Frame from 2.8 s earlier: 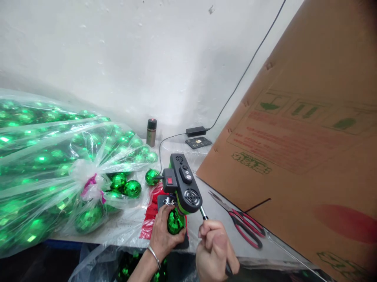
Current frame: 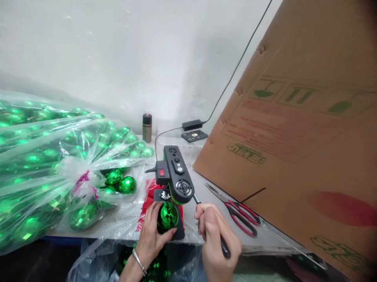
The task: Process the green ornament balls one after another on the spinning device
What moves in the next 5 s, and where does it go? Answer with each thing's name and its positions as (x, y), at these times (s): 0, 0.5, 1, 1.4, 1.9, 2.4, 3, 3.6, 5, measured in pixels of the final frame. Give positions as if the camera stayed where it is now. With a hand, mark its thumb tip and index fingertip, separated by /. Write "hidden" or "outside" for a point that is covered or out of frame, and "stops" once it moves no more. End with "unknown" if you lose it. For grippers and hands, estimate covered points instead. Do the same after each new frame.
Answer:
green faceted ornament ball: (168, 217) (164, 211) (161, 205) (164, 210) (162, 207) (170, 213) (167, 215) (167, 219) (171, 214)
left hand: (169, 226)/(161, 204) (168, 218)/(159, 198) (162, 208)/(155, 194) (165, 217)/(158, 197) (164, 213)/(156, 196) (170, 220)/(163, 200) (172, 226)/(161, 204) (172, 233)/(162, 206) (175, 227)/(168, 201)
right hand: (210, 209)/(198, 235) (212, 203)/(201, 234) stops

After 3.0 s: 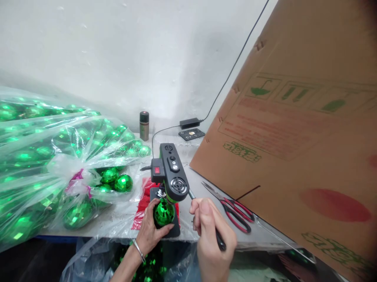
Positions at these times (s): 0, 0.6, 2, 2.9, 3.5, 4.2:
metal drill press lever with black grip: (207, 221) (208, 219) (207, 221) (203, 227) stops
right hand: (205, 201)/(193, 230) (207, 198)/(196, 230) (206, 199)/(194, 229) (203, 213)/(190, 238) (204, 213)/(190, 239) (204, 216)/(189, 239)

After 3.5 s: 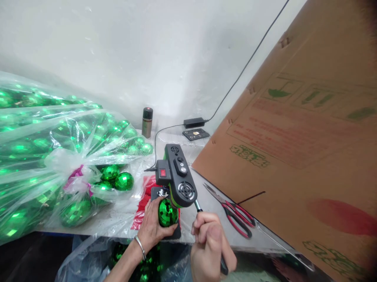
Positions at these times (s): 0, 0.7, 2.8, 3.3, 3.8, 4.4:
green faceted ornament ball: (168, 213) (168, 213) (154, 239) hidden hidden hidden
green faceted ornament ball: (124, 182) (124, 182) (124, 182) (130, 182) (147, 199) (168, 214)
metal drill press lever with black grip: (211, 237) (210, 236) hidden (208, 229) (218, 229) (216, 232)
left hand: (171, 223)/(164, 198) (171, 223)/(164, 198) (148, 216)/(140, 193) (137, 181)/(131, 173) (146, 195)/(141, 185) (166, 219)/(159, 199)

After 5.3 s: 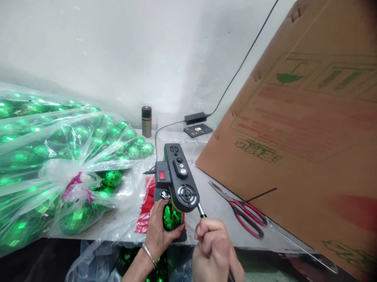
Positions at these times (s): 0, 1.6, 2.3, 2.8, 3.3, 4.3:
green faceted ornament ball: (173, 216) (177, 212) (157, 242) hidden hidden hidden
green faceted ornament ball: (112, 179) (112, 179) (112, 179) (125, 180) (128, 174) (171, 214)
left hand: (175, 221)/(166, 202) (183, 222)/(172, 199) (139, 208)/(133, 193) (129, 180)/(122, 173) (130, 172)/(126, 166) (173, 224)/(166, 199)

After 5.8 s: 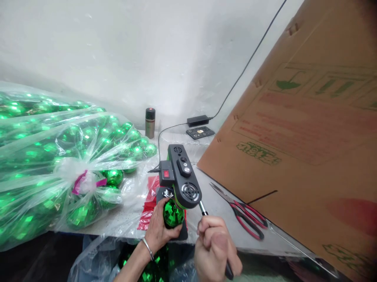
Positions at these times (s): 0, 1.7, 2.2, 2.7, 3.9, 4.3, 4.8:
green faceted ornament ball: (114, 178) (114, 178) (111, 180) (135, 186) (171, 216) (174, 213) (173, 213)
metal drill press lever with black grip: (215, 238) hidden hidden (218, 231) (224, 234) (225, 235) (217, 237)
left hand: (177, 225)/(169, 200) (182, 231)/(172, 200) (127, 174)/(127, 169) (140, 182)/(136, 170) (174, 226)/(161, 202) (177, 224)/(167, 199) (177, 226)/(168, 200)

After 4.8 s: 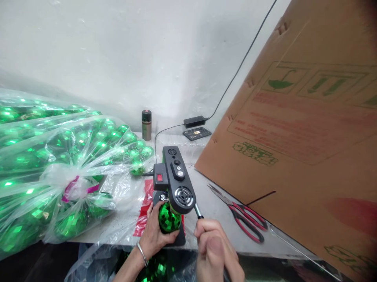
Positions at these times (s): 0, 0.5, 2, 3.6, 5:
green faceted ornament ball: (137, 168) (137, 168) (137, 168) hidden (169, 218)

